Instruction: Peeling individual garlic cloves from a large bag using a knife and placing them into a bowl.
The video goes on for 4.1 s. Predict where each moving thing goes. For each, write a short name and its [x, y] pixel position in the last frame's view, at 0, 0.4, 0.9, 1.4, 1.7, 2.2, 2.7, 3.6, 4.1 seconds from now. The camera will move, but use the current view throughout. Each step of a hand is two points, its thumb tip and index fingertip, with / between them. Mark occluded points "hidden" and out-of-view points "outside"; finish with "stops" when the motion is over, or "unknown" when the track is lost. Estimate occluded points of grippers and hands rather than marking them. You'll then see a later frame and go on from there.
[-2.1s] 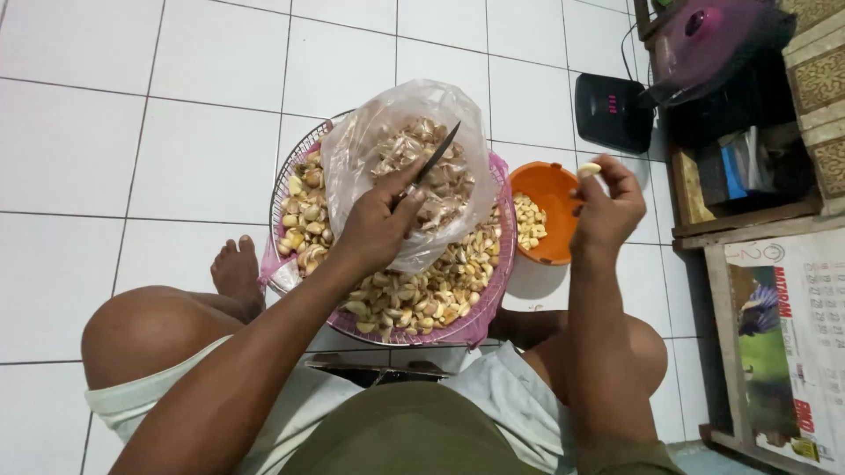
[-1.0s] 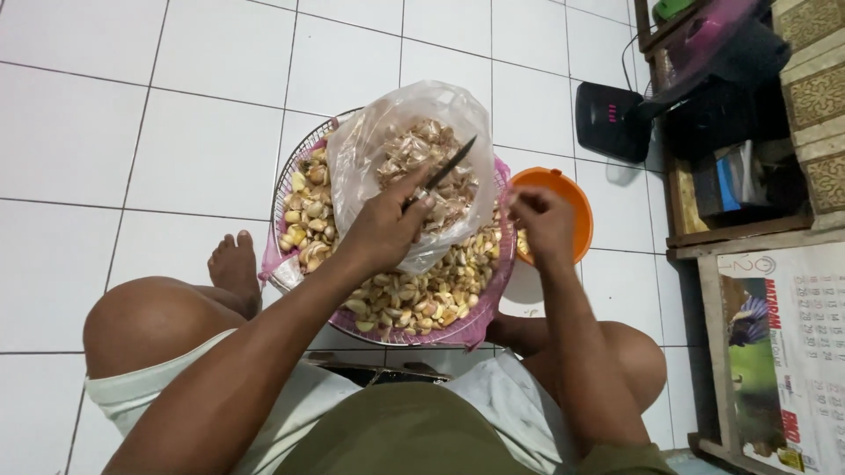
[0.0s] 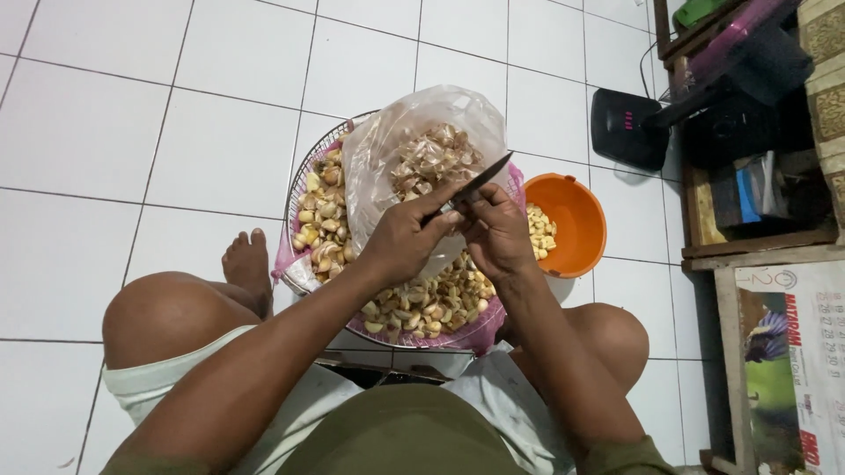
small knife with dark handle: [469, 189] [463, 177] [473, 185] [468, 192] [457, 174] [471, 188] [454, 166] stops
left hand: [454, 215]/[460, 182] [449, 207]/[456, 174] [453, 221]/[453, 170] [448, 220]/[458, 181] [443, 205]/[450, 171] [455, 219]/[465, 180] [437, 195]/[445, 164] [436, 202]/[440, 161] [434, 203]/[438, 160]
right hand: [468, 198]/[475, 192] [467, 200]/[470, 187] [471, 194]/[478, 181] [464, 199]/[471, 187] [466, 198]/[472, 184] [463, 198]/[477, 179] [482, 195]/[479, 180] [429, 301]/[440, 298] [417, 309]/[415, 304]

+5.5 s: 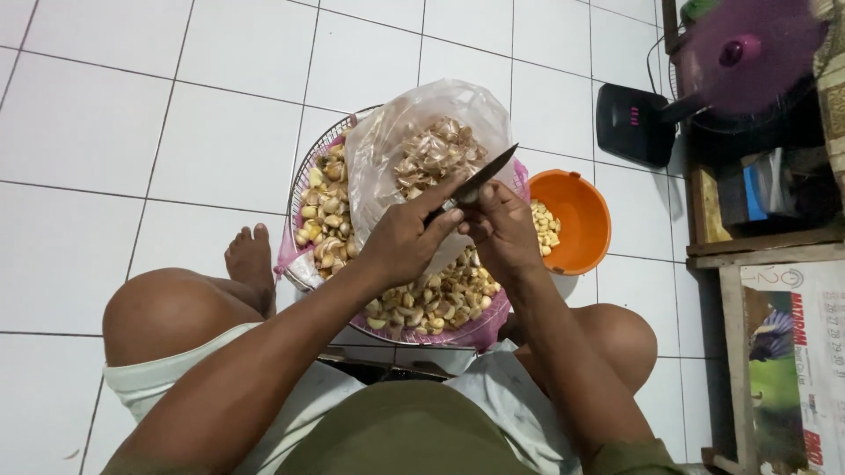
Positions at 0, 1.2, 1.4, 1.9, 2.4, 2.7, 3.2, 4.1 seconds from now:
small knife with dark handle: [473, 183] [488, 210] [481, 200] [463, 172] [475, 194] [469, 187] [463, 171] [453, 169]
left hand: [456, 208]/[464, 167] [461, 231]/[474, 191] [456, 223]/[467, 188] [450, 208]/[452, 167] [455, 220]/[461, 177] [450, 214]/[454, 179] [448, 205]/[451, 165] [434, 199]/[443, 168]

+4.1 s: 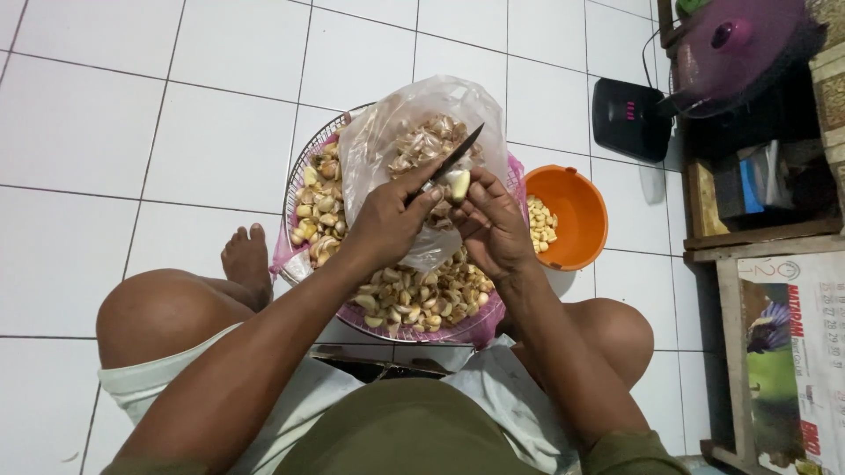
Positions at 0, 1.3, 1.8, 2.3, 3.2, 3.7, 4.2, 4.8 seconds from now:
small knife with dark handle: [446, 165] [440, 134] [443, 159] [446, 154] [476, 202] [449, 194] [452, 174] [454, 166]
garlic clove: [459, 183] [489, 203] hidden hidden hidden hidden hidden hidden
left hand: [428, 195]/[437, 164] [438, 173]/[436, 131] [439, 195]/[440, 180] [425, 198]/[411, 189] [455, 224]/[467, 180] [423, 221]/[434, 183] [428, 206]/[441, 178] [421, 201]/[434, 170]
right hand: [471, 189]/[470, 172] [485, 202]/[497, 180] [543, 206]/[543, 202] [421, 297]/[427, 286] [463, 186]/[458, 182] [433, 186]/[436, 175] [449, 175]/[459, 175] [439, 182]/[450, 173]

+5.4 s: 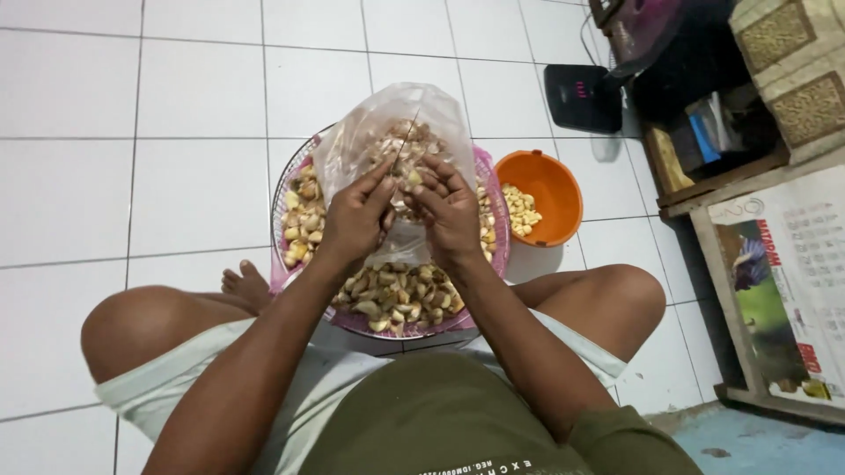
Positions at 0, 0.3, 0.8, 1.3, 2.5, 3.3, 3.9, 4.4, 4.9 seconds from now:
small knife with dark handle: [403, 145] [395, 144] [391, 137] [437, 190] [434, 172] [434, 181] [408, 162] stops
garlic clove: [415, 178] [417, 176] [437, 177] [434, 176] [439, 182] [436, 175] [457, 184] hidden hidden
left hand: [382, 181]/[387, 155] [384, 178]/[386, 152] [379, 176]/[381, 146] [422, 216]/[424, 175] [410, 210]/[423, 178] [415, 204]/[415, 159] [396, 196]/[410, 158] [400, 191]/[401, 147] [401, 190]/[397, 152]
right hand: [412, 187]/[425, 159] [419, 188]/[423, 165] [437, 179]/[434, 164] [439, 181]/[437, 169] [443, 182]/[437, 174] [447, 183]/[444, 182] [465, 184]/[448, 169] [491, 215]/[492, 204] [406, 286]/[416, 280]

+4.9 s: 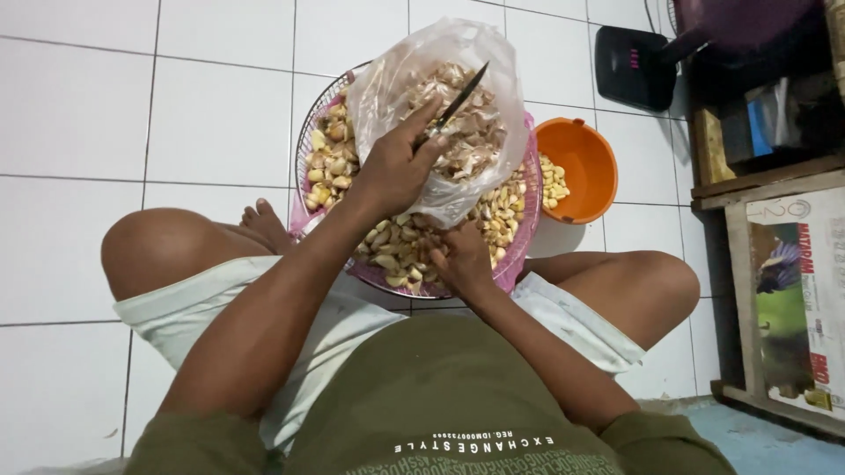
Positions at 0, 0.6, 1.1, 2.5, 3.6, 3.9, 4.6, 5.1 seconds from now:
small knife with dark handle: [453, 107] [450, 103] [486, 132] [495, 153] [485, 127] [491, 131] [466, 109] [464, 114]
garlic clove: hidden hidden [482, 158] [487, 139] [483, 143] [482, 145] hidden hidden
left hand: [443, 140]/[443, 98] [437, 137]/[438, 91] [465, 160]/[480, 126] [475, 172]/[475, 130] [464, 156]/[475, 131] [467, 157]/[477, 130] [458, 142]/[464, 108] [453, 144]/[456, 106]
right hand: [428, 246]/[439, 242] [430, 252]/[431, 234] [497, 173]/[496, 157] [490, 154]/[495, 136] [483, 153]/[492, 139] [491, 143]/[494, 139] [603, 136]/[636, 119] [434, 243]/[444, 236]

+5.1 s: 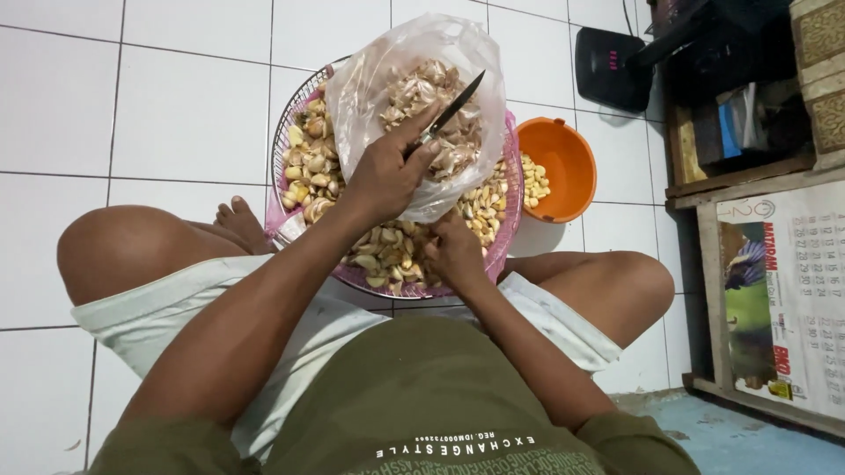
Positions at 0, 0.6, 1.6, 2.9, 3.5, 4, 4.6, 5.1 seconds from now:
small knife with dark handle: [448, 112] [494, 167] [448, 107] [473, 134] [480, 158] [475, 150] [441, 111] [445, 118]
garlic clove: hidden [489, 183] [472, 154] [467, 150] [473, 147] [520, 150] [577, 153] hidden
left hand: [437, 142]/[440, 104] [468, 192]/[484, 156] [435, 141]/[444, 107] [450, 159]/[462, 139] [456, 185]/[459, 138] [453, 177]/[461, 143] [428, 144]/[426, 103] [428, 149]/[437, 114]
right hand: [418, 242]/[428, 235] [484, 182]/[492, 170] [478, 164]/[479, 136] [472, 153]/[481, 141] [478, 157]/[479, 147] [476, 157]/[483, 152] [593, 157]/[613, 149] [429, 248]/[427, 235]

